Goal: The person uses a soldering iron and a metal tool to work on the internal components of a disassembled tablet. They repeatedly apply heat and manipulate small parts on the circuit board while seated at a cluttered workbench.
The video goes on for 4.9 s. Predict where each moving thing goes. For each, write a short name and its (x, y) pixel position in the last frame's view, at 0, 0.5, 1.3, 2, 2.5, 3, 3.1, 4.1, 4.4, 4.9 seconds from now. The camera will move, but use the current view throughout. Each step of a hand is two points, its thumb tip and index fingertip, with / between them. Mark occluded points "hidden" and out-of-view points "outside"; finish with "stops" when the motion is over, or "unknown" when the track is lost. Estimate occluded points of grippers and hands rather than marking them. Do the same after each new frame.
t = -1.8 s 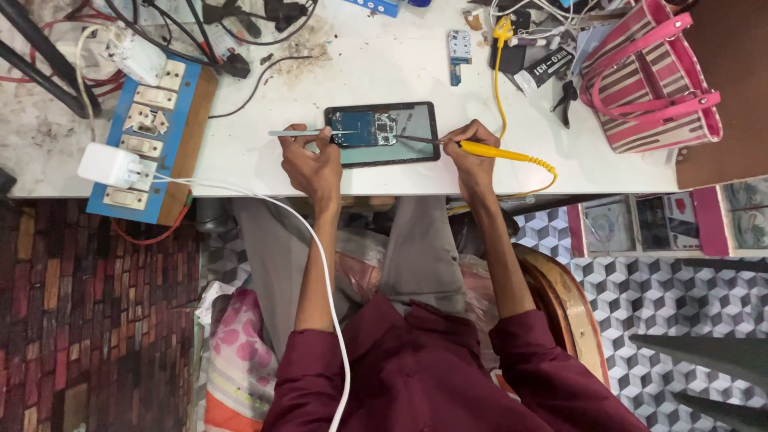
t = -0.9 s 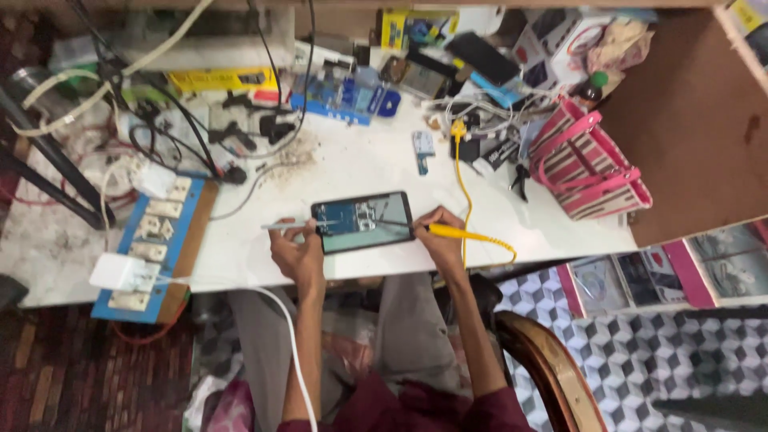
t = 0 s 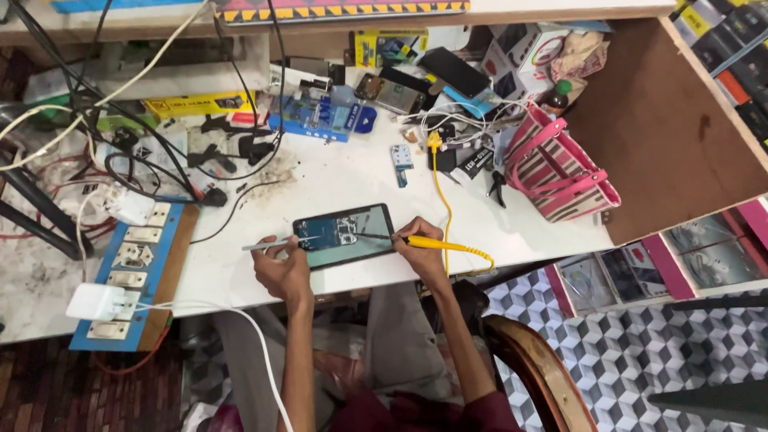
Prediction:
metal tweezers: (280, 242) (287, 244) (299, 242) (305, 240) (305, 233) (300, 235) (301, 237) (305, 239) stops
left hand: (295, 240)/(275, 240) (306, 240)/(249, 249) (298, 249)/(287, 241) (308, 242)/(297, 251) (304, 236)/(307, 242) (298, 237)/(303, 243) (297, 240)/(301, 244) (302, 240)/(307, 247) (304, 242)/(300, 245) (305, 239)/(301, 244)

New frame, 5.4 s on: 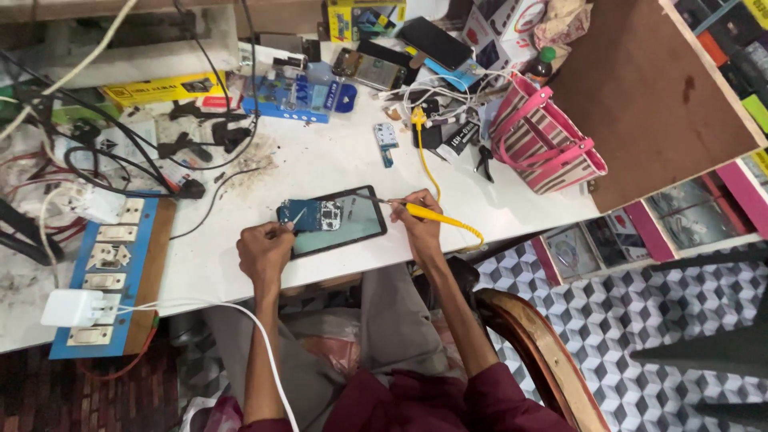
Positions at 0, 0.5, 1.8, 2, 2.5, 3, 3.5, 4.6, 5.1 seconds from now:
yellow soldering iron: (419, 211) (419, 204) (408, 218) (409, 220) (407, 213) (405, 208) (407, 216) stops
left hand: (289, 226)/(287, 232) (291, 222)/(287, 227) (293, 238)/(293, 251) (287, 237)/(294, 239) (296, 240)/(294, 241) (297, 239)/(293, 244) (297, 237)/(302, 243) (291, 237)/(290, 237) (291, 232)/(293, 234)
right hand: (394, 206)/(406, 201) (402, 197)/(407, 193) (384, 218)/(389, 220) (386, 218)/(391, 221) (384, 210)/(386, 211) (386, 208)/(394, 201) (384, 211)/(394, 214) (381, 217)/(389, 221) (380, 219)/(388, 222)

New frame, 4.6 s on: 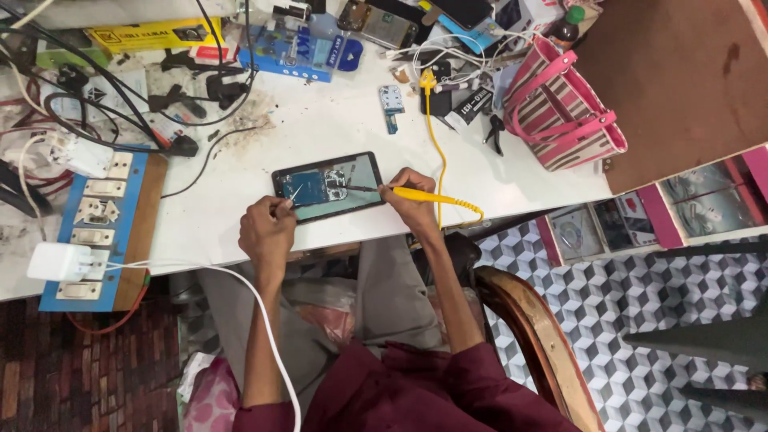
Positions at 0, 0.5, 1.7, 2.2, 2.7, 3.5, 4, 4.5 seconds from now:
yellow soldering iron: (406, 192) (405, 193) (414, 181) (419, 179) (428, 177) (420, 175) stops
right hand: (380, 188)/(389, 192) (380, 190)/(388, 194) (400, 180)/(408, 170) (400, 177)/(406, 169) (409, 166)/(404, 177) (401, 166)/(406, 175) stops

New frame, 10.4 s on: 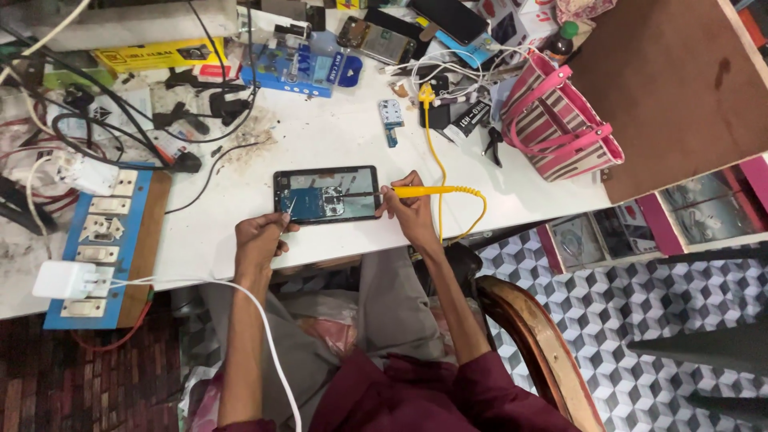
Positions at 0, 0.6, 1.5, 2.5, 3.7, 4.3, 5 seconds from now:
metal tweezers: (288, 212) (287, 210) (293, 212) (295, 211) (284, 192) (289, 207) (289, 210)
left hand: (287, 216)/(289, 219) (287, 213)/(288, 215) (291, 214)/(292, 218) (291, 212)/(296, 218) (287, 190)/(293, 197) (290, 208)/(297, 216) (284, 214)/(288, 219)

